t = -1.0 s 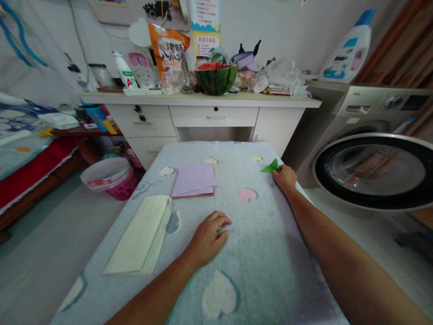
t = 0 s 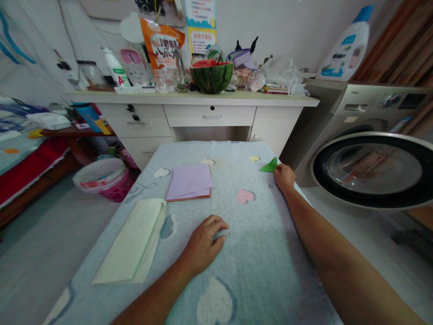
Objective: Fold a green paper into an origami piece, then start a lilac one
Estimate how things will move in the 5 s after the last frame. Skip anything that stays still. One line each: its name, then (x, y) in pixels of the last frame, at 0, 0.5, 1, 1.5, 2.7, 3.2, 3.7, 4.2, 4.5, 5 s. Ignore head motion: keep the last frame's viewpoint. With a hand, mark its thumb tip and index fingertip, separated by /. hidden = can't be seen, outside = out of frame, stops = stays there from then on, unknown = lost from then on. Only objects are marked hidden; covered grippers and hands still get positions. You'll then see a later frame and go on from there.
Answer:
right hand: (277, 170)/(275, 169) (275, 169)/(274, 166) (275, 170)/(272, 167) (275, 169)/(270, 167) (277, 160)/(273, 159) (278, 161)/(278, 155) (258, 175)/(261, 170) (261, 173)/(264, 171) (246, 184)/(248, 175) (233, 200)/(236, 189)

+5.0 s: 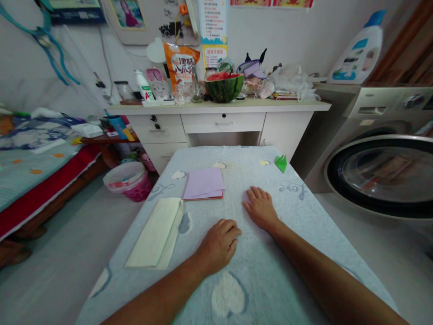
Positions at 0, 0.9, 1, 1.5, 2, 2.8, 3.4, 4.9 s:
lilac paper sheet: (204, 181) (204, 181) (204, 181) (206, 182) (239, 213) (238, 232) (236, 229) (234, 227)
left hand: (236, 241)/(243, 236) (213, 197)/(212, 188) (211, 192)/(208, 184) (204, 192)/(207, 192) (227, 229)/(233, 227) (220, 239)/(222, 241) (226, 250)/(229, 247) (217, 232)/(215, 216)
right hand: (244, 202)/(246, 192) (244, 203)/(246, 193) (245, 203)/(246, 193) (245, 203)/(247, 193) (254, 212)/(252, 187) (258, 230)/(244, 222) (258, 235)/(247, 233) (252, 221)/(252, 206)

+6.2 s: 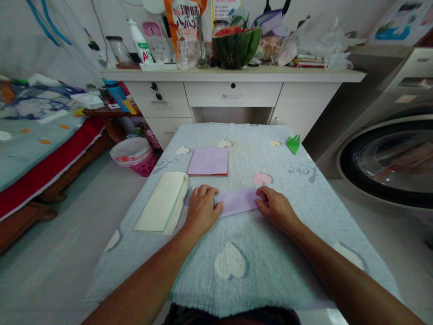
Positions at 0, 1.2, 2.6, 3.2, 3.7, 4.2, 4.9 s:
left hand: (220, 203)/(219, 195) (225, 201)/(223, 199) (225, 201)/(223, 200) (224, 201)/(223, 201) (225, 201)/(222, 202) (225, 204)/(225, 202) (224, 202)/(222, 190)
right hand: (258, 201)/(256, 197) (261, 195)/(264, 197) (263, 194)/(266, 198) (263, 194)/(266, 198) (262, 193)/(266, 199) (261, 196)/(264, 201) (260, 195)/(259, 191)

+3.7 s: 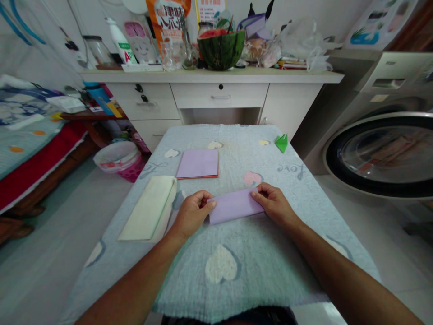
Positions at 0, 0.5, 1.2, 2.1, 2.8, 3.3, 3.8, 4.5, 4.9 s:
left hand: (215, 203)/(213, 204) (216, 206)/(216, 204) (215, 204)/(212, 192) (225, 214)/(230, 206) (224, 223)/(232, 208) (223, 223)/(232, 206) (222, 224)/(233, 208) (222, 226)/(235, 221) (208, 237)/(219, 229)
right hand: (251, 193)/(256, 198) (251, 196)/(255, 200) (251, 195)/(250, 191) (236, 207)/(244, 199) (225, 216)/(243, 203) (235, 214)/(245, 197) (256, 207)/(266, 190) (237, 215)/(238, 210) (235, 218)/(237, 205)

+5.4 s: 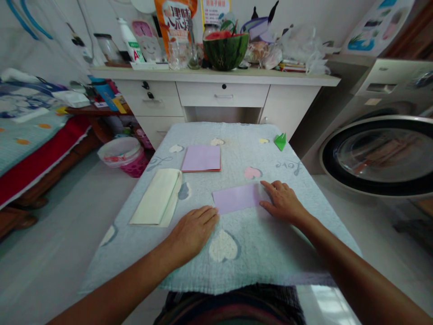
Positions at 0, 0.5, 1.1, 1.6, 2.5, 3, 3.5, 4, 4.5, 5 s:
lilac paper sheet: (240, 197) (238, 199) (237, 189) (237, 184) (235, 195) (234, 194) (234, 195) (235, 200) stops
left hand: (211, 227)/(219, 219) (227, 214)/(224, 190) (227, 209)/(228, 187) (223, 204)/(230, 204) (236, 216)/(240, 214) (231, 209)/(236, 206) (222, 203)/(224, 203) (224, 201)/(223, 196) (220, 198)/(217, 197) (221, 199)/(219, 195)
right hand: (262, 200)/(261, 182) (248, 196)/(246, 186) (260, 181)/(259, 181) (261, 184)/(258, 179) (250, 194)/(238, 187) (248, 214)/(234, 205) (249, 211)/(240, 202) (247, 198)/(247, 196) (246, 196)/(244, 187) (245, 197)/(244, 189)

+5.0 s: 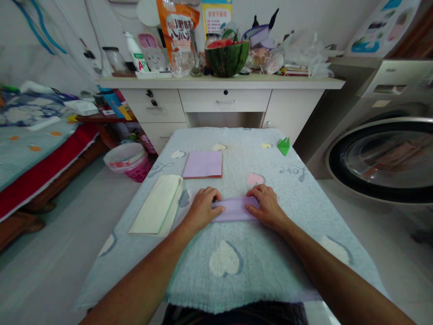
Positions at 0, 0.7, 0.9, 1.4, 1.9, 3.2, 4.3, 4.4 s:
left hand: (222, 207)/(220, 203) (223, 198)/(220, 201) stops
right hand: (248, 205)/(246, 197) (252, 197)/(254, 198) (253, 196)/(255, 199) (257, 192)/(258, 196) (258, 191)/(259, 197) (258, 191)/(260, 197) (257, 192)/(258, 199) (257, 193)/(257, 199)

